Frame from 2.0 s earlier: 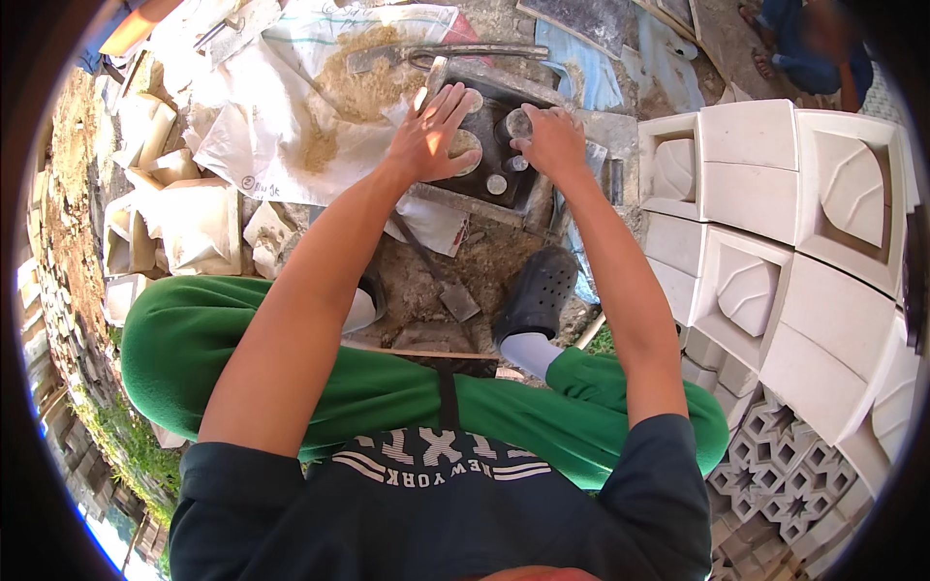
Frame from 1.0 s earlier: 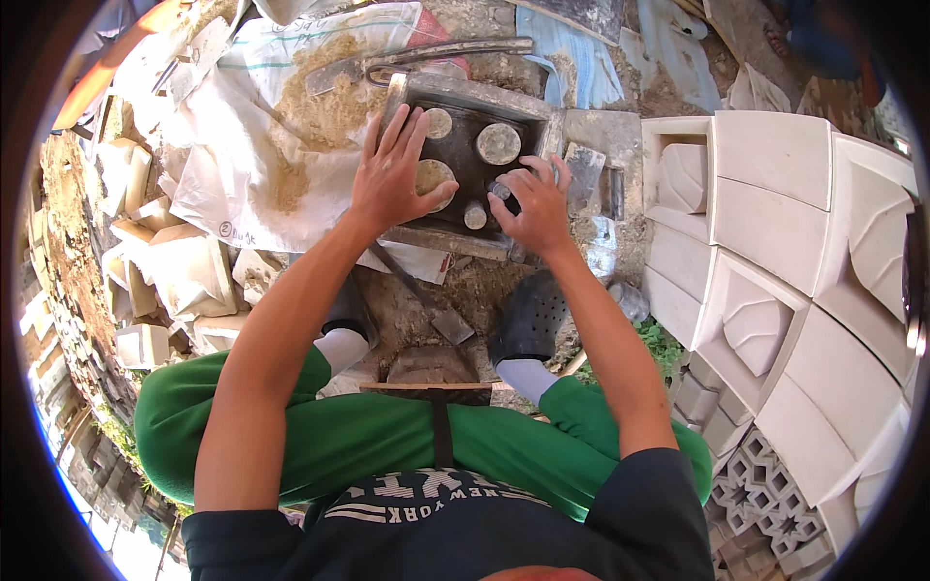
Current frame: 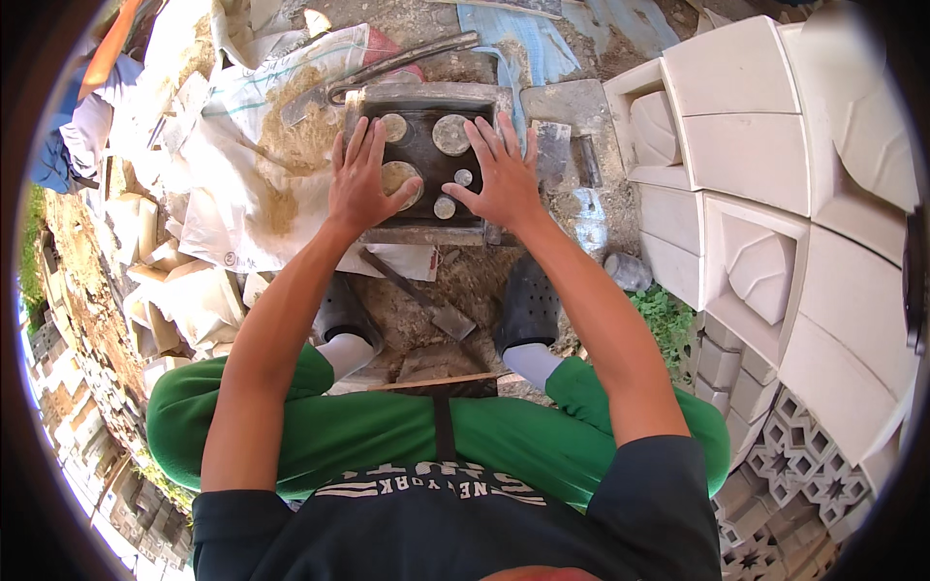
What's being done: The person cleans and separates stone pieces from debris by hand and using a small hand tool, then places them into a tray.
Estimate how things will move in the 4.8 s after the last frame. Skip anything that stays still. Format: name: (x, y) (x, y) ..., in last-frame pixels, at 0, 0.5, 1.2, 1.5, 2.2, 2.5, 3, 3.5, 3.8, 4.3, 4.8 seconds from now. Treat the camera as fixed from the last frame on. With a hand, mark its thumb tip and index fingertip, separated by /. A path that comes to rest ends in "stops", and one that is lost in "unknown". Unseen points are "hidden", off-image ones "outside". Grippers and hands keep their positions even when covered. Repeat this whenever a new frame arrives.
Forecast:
square metal mold with round pegs: (429, 163) (425, 156) (431, 159) (430, 159) (425, 164) (428, 161) (422, 160) (448, 159) (452, 158) (432, 155) (445, 161)
left hand: (414, 181)/(382, 123) (365, 173)/(339, 163) (373, 181)/(368, 188) (375, 184)/(374, 198) (348, 156)/(386, 159) (345, 153)/(388, 159) (346, 152)/(386, 160) (367, 153)/(394, 160) (377, 153)/(393, 161) (349, 153)/(335, 164) (216, 170)/(200, 151)
right hand: (451, 183)/(473, 123) (481, 178)/(509, 163) (486, 201)/(513, 182) (487, 201)/(499, 188) (481, 186)/(504, 168) (477, 194)/(484, 180) (471, 195)/(474, 182) (511, 184)/(512, 177) (517, 187)/(516, 177) (519, 163)/(533, 165) (606, 187)/(615, 147)

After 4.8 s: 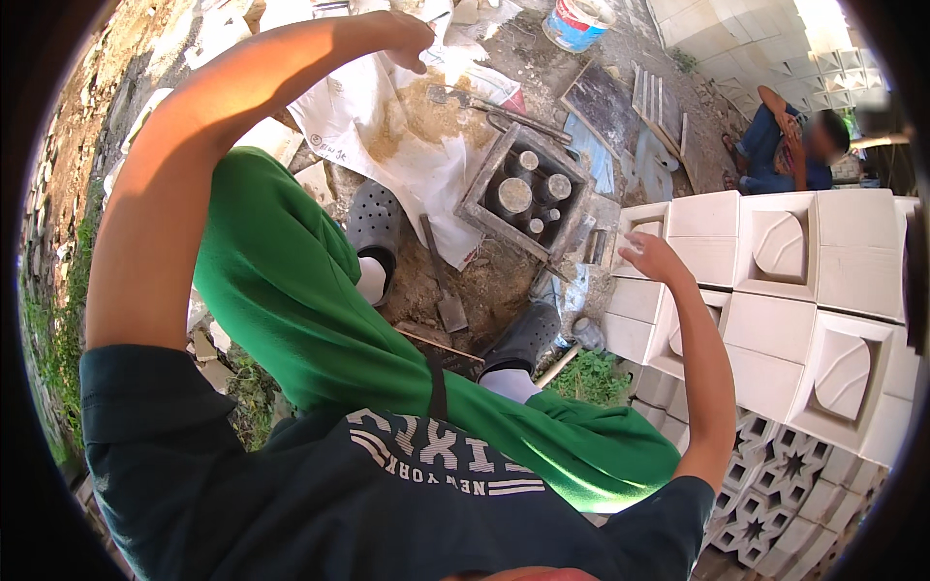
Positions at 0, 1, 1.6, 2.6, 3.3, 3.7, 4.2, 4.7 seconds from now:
metal scraper and rods: (503, 112) (503, 112) (503, 112) (494, 113) (497, 92) (495, 88) (503, 88) (503, 88)
left hand: (422, 72)/(412, 51) (396, 97)/(386, 72) (390, 115)/(371, 112) (357, 138)/(348, 138) (363, 119)/(359, 106) (391, 121)/(390, 97) (418, 114)/(417, 85) (423, 128)/(422, 98)
right hand: (622, 252)/(629, 237) (479, 124)/(481, 101) (466, 140)/(473, 136) (468, 114)/(468, 107) (491, 110)/(493, 95) (496, 96)/(503, 90) (437, 100)/(437, 83) (431, 119)/(430, 105)

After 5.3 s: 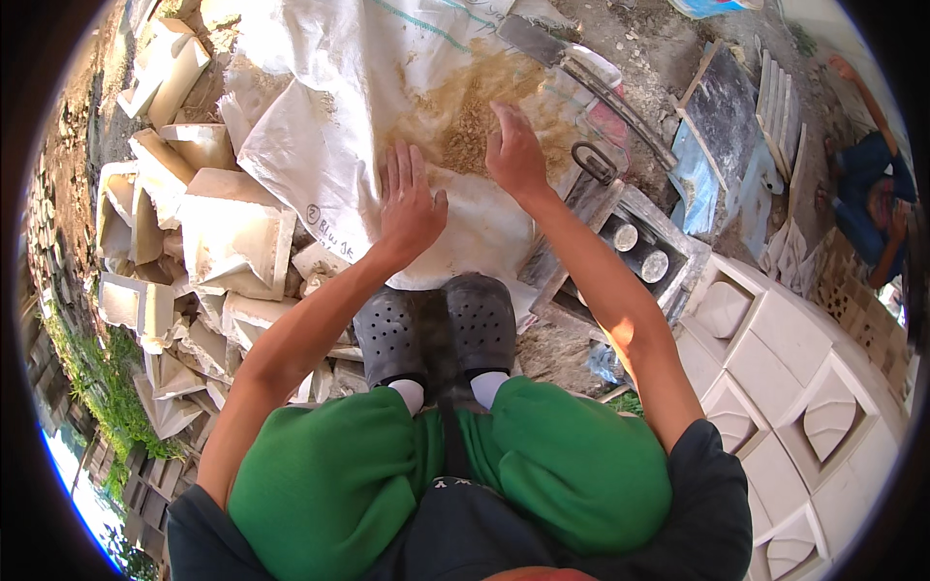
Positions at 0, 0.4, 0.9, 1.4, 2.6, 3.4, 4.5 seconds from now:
left hand: (445, 194)/(418, 148) (414, 219)/(410, 182) (411, 214)/(418, 194) (404, 188)/(381, 182) (393, 194)/(370, 205) (402, 230)/(409, 216) (438, 202)/(444, 152)
right hand: (484, 143)/(483, 112) (474, 166)/(471, 135) (453, 219)/(455, 206) (437, 213)/(442, 205) (468, 226)/(469, 220) (462, 189)/(450, 157) (467, 166)/(452, 138)

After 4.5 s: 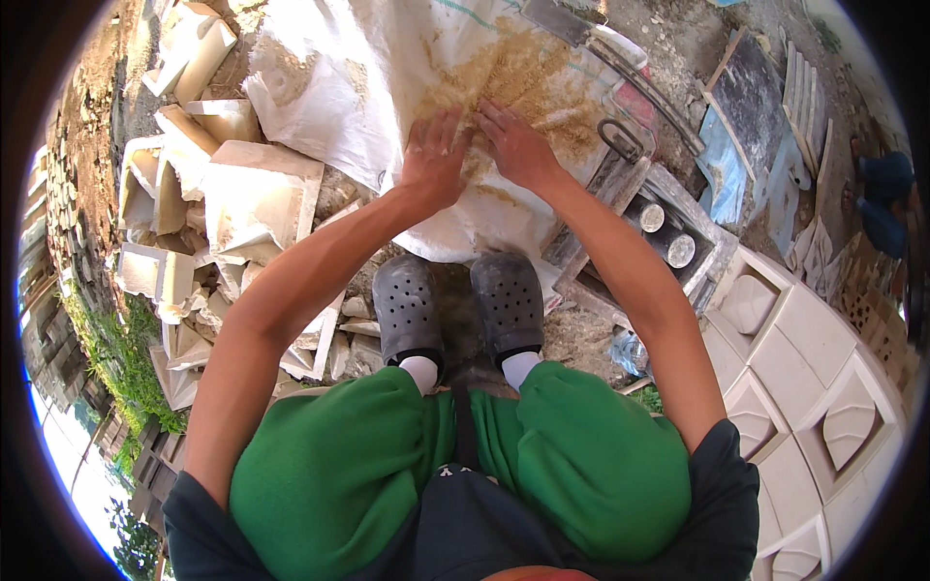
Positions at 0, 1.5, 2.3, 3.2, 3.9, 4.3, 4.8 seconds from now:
left hand: (462, 177)/(469, 128) (481, 127)/(475, 125) (486, 136)/(476, 135) (477, 155)/(473, 152) (479, 131)/(490, 139) (480, 151)/(466, 144) (467, 128)/(459, 134)
right hand: (492, 141)/(476, 114) (505, 121)/(504, 116) (500, 124)/(516, 131) (500, 114)/(492, 121) (493, 137)/(490, 135) (496, 149)/(503, 147) (540, 90)/(529, 101)

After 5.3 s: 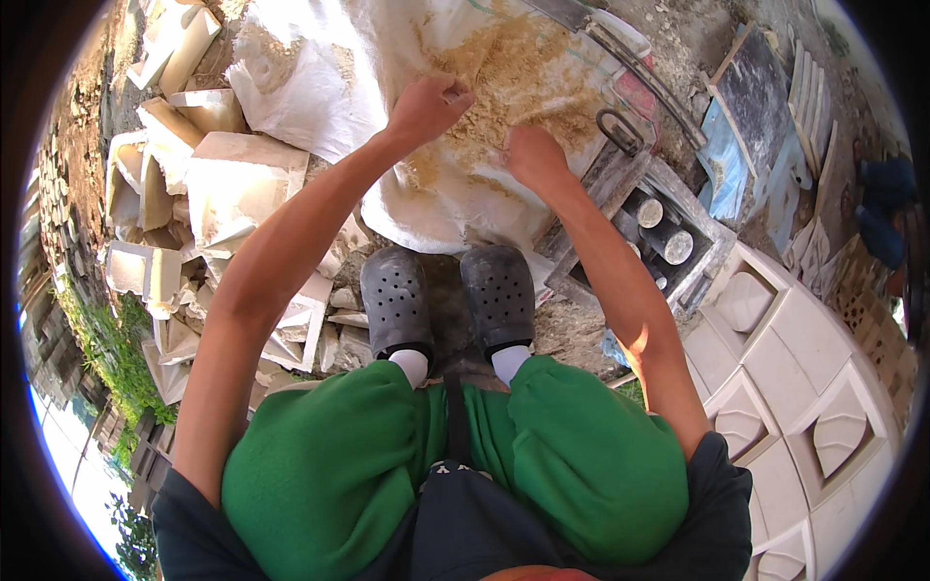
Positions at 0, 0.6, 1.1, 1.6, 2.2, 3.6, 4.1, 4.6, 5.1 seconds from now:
left hand: (473, 94)/(466, 91) (462, 131)/(455, 134) (474, 90)/(474, 83) (464, 124)/(472, 118) (453, 50)/(447, 48) (464, 125)/(461, 117) (467, 121)/(462, 115) (467, 48)/(456, 47) (457, 132)/(459, 133)
right hand: (513, 154)/(516, 154) (538, 74)/(532, 77) (514, 128)/(515, 127) (532, 74)/(527, 71) (491, 125)/(493, 121) (498, 122)/(498, 122) (509, 112)/(519, 123) (514, 109)/(505, 94) (514, 128)/(513, 127)

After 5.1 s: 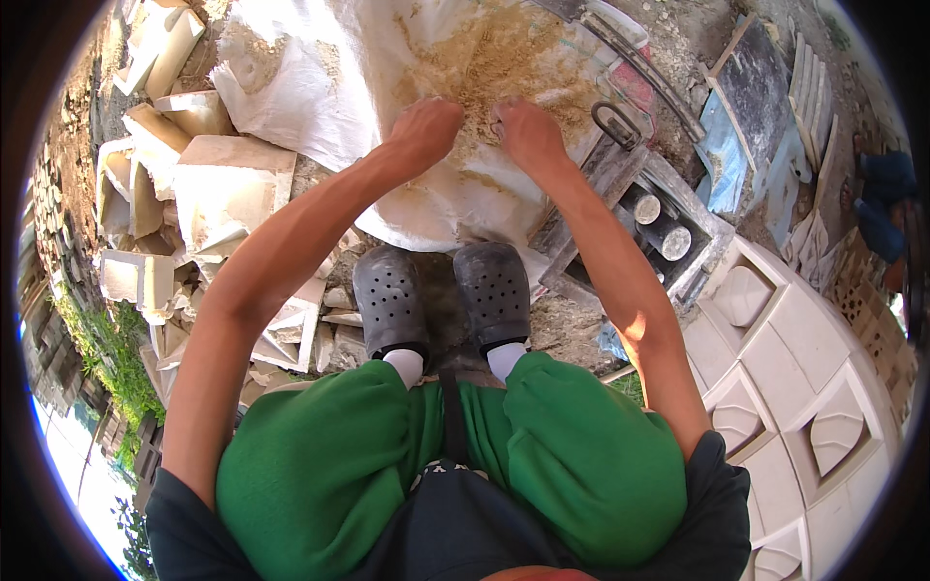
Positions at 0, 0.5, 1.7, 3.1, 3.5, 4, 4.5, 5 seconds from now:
left hand: (446, 127)/(448, 127) (443, 128)/(446, 125) (444, 130)/(444, 127) (432, 135)/(438, 133) (465, 48)/(455, 42) (448, 112)/(443, 107) (453, 134)/(447, 128) (454, 122)/(450, 116)
right hand: (505, 121)/(504, 119) (489, 100)/(506, 102) (460, 107)/(469, 105) (484, 102)/(481, 95) (495, 76)/(497, 68) (469, 124)/(470, 122) (476, 96)/(485, 97) (495, 126)/(493, 122)

